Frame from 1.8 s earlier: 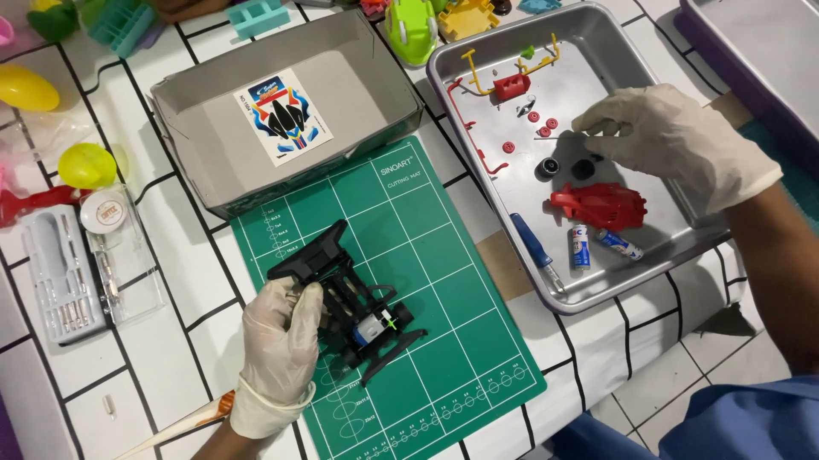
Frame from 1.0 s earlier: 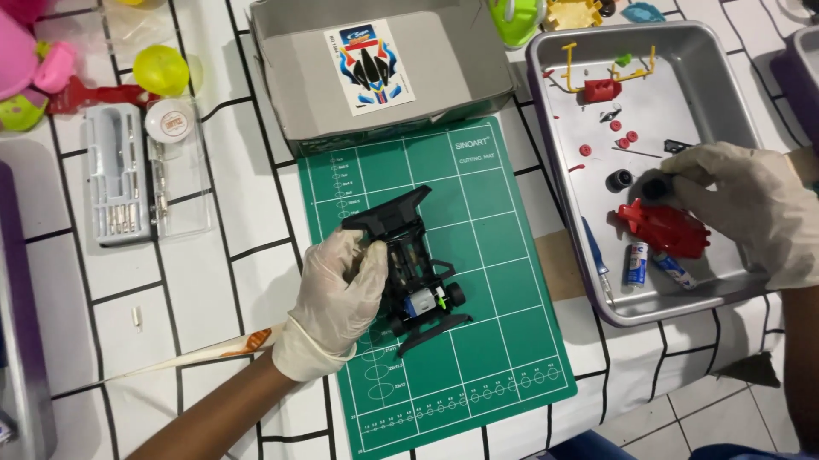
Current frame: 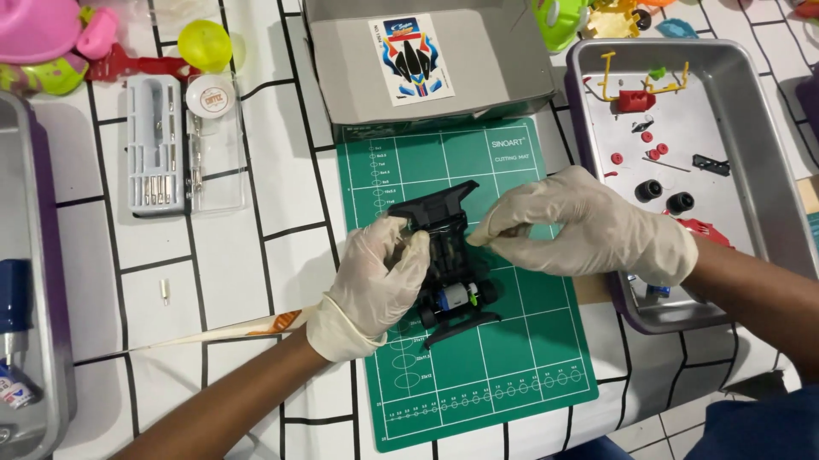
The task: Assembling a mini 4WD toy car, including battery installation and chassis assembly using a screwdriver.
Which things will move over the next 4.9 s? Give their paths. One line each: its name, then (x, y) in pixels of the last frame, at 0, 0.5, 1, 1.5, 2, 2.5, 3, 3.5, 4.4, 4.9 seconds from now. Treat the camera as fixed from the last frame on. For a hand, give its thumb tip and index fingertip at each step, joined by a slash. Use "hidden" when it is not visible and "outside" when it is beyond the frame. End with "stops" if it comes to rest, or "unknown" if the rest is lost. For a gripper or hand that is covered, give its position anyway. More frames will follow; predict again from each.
flat black plastic gear cover: (712, 165) (712, 165) (712, 165) (712, 165) (712, 165) (712, 165) (712, 165) (730, 164) (513, 237) (469, 229)
left hand: (426, 238)/(399, 262) (425, 241)/(411, 252) (427, 246)/(432, 241) (428, 238)/(422, 252) (434, 243)/(442, 194) (435, 241)/(418, 266) (430, 239)/(412, 263) (430, 239)/(400, 268) (426, 243)/(416, 259) (418, 239)/(436, 237)
right hand: (491, 247)/(476, 238) (461, 227)/(464, 222) (476, 234)/(461, 225) (479, 237)/(459, 152) (461, 230)/(441, 173) (459, 228)/(441, 172) (615, 180)/(586, 142) (746, 179)/(735, 149) (503, 268)/(542, 210) (489, 245)/(487, 225)

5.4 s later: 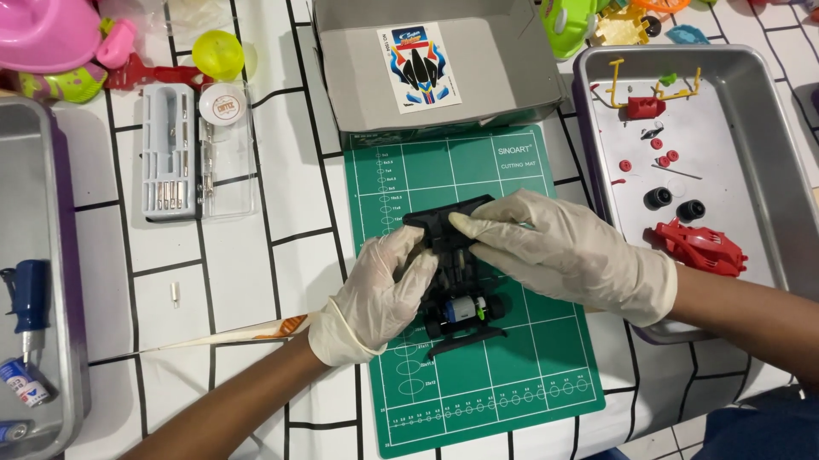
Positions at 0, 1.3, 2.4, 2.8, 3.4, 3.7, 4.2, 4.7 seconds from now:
black toy car chassis: (456, 272) (456, 277) (465, 254) (474, 259) (475, 274) (472, 257) stops
red toy car body shell: (700, 248) (700, 248) (700, 248) (700, 248) (700, 248) (700, 248) (700, 248) (811, 227)
black toy wheel: (657, 198) (657, 198) (657, 198) (657, 198) (670, 205) (697, 198) (712, 194) (712, 194)
left hand: (434, 252)/(419, 274) (432, 251)/(431, 280) (432, 239)/(423, 262) (451, 249)/(430, 215) (452, 250)/(443, 235) (442, 245)/(421, 236) (442, 247)/(416, 245) (431, 248)/(404, 239)
right hand: (474, 251)/(459, 217) (470, 246)/(478, 243) (732, 204)/(718, 180) (721, 202)/(700, 181) (679, 226)/(655, 191) (704, 210)/(682, 194) (780, 189)/(762, 152) (818, 265)/outside

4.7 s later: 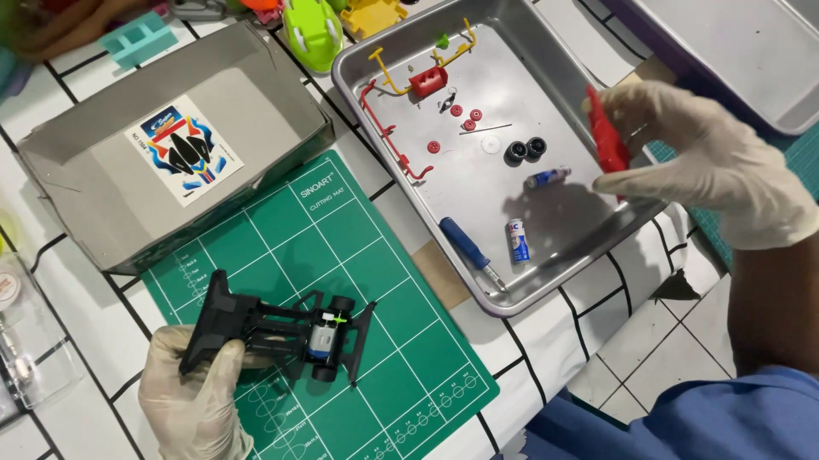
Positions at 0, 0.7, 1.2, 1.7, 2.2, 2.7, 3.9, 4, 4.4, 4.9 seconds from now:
black toy car chassis: (279, 332) (300, 339) (322, 340) (322, 359) stops
red toy car body shell: (607, 138) (577, 193) (571, 185) (570, 195) (557, 194) (563, 183) (271, 343) (270, 348) (271, 347) (294, 339)
small red rear spoiler: (427, 82) (427, 82) (427, 82) (427, 76) (579, 197) (582, 171) (360, 283) (342, 271) (323, 255) (340, 258)
left hand: (235, 346)/(212, 345) (210, 348)/(221, 366) (251, 337)/(235, 367) (236, 347)/(223, 357) (228, 357)/(222, 366) (229, 363)/(216, 369) (247, 401)/(217, 348) (236, 400)/(223, 343) (255, 370)/(237, 368) (258, 391)/(261, 341)
right hand: (604, 187)/(591, 115) (540, 159)/(536, 119) (567, 186)/(564, 151) (438, 86)/(413, 59) (559, 216)/(593, 198) (576, 197)/(582, 177) (350, 318)/(311, 285) (334, 311)/(301, 291) (308, 289)/(291, 273) (335, 274)/(293, 268)

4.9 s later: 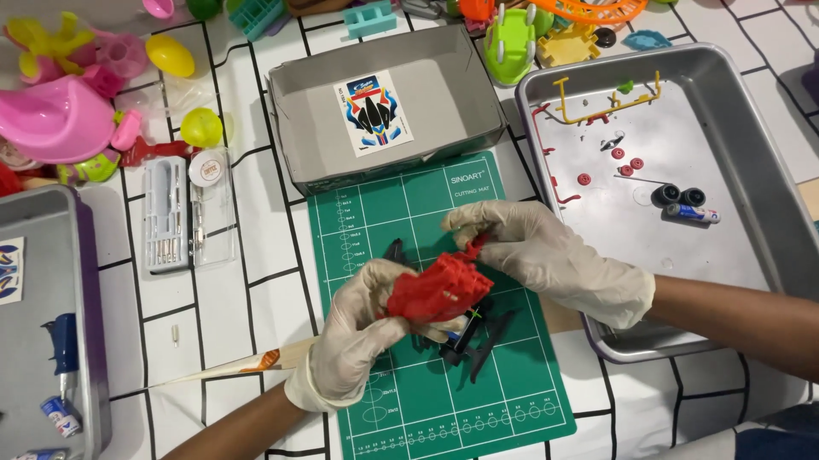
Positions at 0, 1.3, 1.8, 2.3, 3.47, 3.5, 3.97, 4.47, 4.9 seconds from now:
red toy car body shell: (438, 290) (413, 327) (444, 358) (467, 377) (459, 386) (458, 382) (458, 372) (455, 384) (444, 381)
small red rear spoiler: (477, 243) (462, 304) (480, 370) (491, 405) (472, 405) (469, 400) (465, 384) (470, 397) (477, 422)
left hand: (408, 317)/(417, 280) (431, 349)/(420, 307) (425, 350)/(426, 328) (429, 371)/(446, 331) (422, 381)/(451, 344) (419, 375)/(450, 344) (433, 375)/(453, 338) (469, 372)/(461, 341) (451, 416)/(441, 358)
right hand: (480, 253)/(446, 234) (465, 306)/(456, 293) (503, 360)/(488, 343) (579, 369)/(535, 367) (525, 415)/(487, 384) (527, 406)/(486, 383) (508, 381)/(474, 371) (477, 387)/(461, 338) (492, 422)/(466, 370)

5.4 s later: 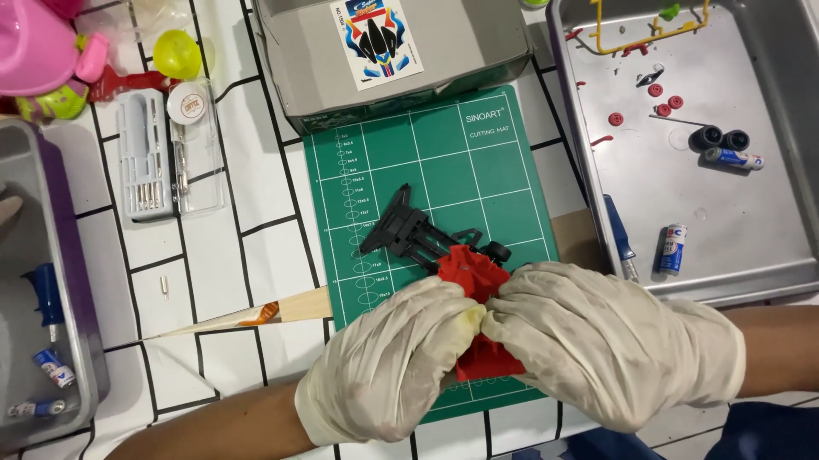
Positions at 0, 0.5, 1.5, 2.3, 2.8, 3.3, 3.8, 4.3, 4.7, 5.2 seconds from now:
black toy car chassis: (429, 243) (429, 243) (450, 265) (431, 262) (426, 262) stops
red toy car body shell: (476, 294) (478, 309) (728, 217) stops
small red rear spoiler: (489, 362) (492, 350) (736, 165) stops
black toy wheel: (735, 142) (735, 142) (735, 142) (745, 144) hidden hidden hidden hidden (716, 121) (757, 98)
left hand: (453, 371)/(462, 318) (455, 362)/(464, 305) (481, 307)/(458, 187) (462, 294)/(417, 168) (456, 299)/(421, 170) (459, 299)/(422, 172) (441, 288)/(415, 180) (461, 291)/(429, 186) (456, 284)/(431, 189) (463, 297)/(436, 187)
right hand: (529, 369)/(502, 320) (507, 346)/(500, 301) outside (794, 142)/(757, 127) (735, 101)/(710, 87) (752, 100)/(732, 105) (704, 81)/(680, 65) (693, 72)/(664, 66) (735, 106)/(732, 73) (792, 106)/(755, 86)

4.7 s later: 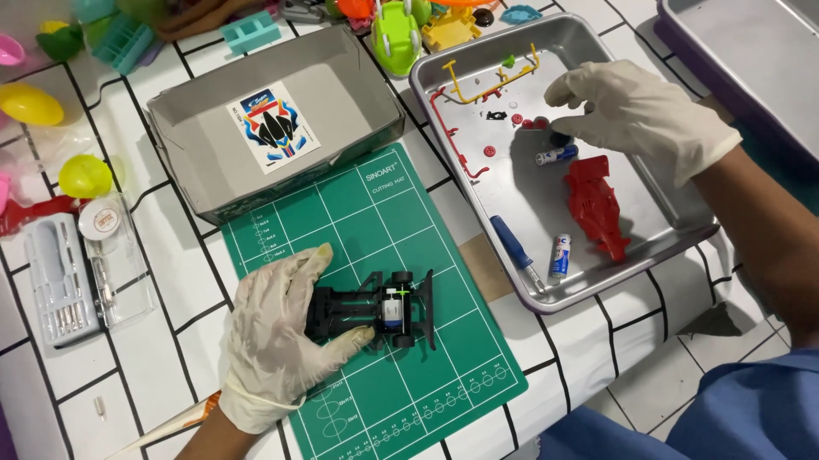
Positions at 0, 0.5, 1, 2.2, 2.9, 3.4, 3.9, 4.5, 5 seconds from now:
black toy wheel: (559, 137) (587, 113) (641, 93) (610, 118) (519, 251) (422, 393) (400, 278) (388, 313) (393, 314)
thin metal axle: hidden hidden hidden (562, 148) (372, 212) (299, 284) (392, 328) (377, 323) (374, 320)
left hand: (370, 329)/(327, 250) (368, 341)/(324, 250) (469, 286)/(433, 222) (540, 150)/(539, 150) (355, 229)/(381, 236) (299, 296)/(306, 283) (395, 339)/(403, 360) (383, 334)/(402, 320) (385, 334)/(402, 328)
right hand: (558, 127)/(552, 102) (599, 118)/(572, 107) (642, 106)/(627, 82) (607, 137)/(592, 111) unknown

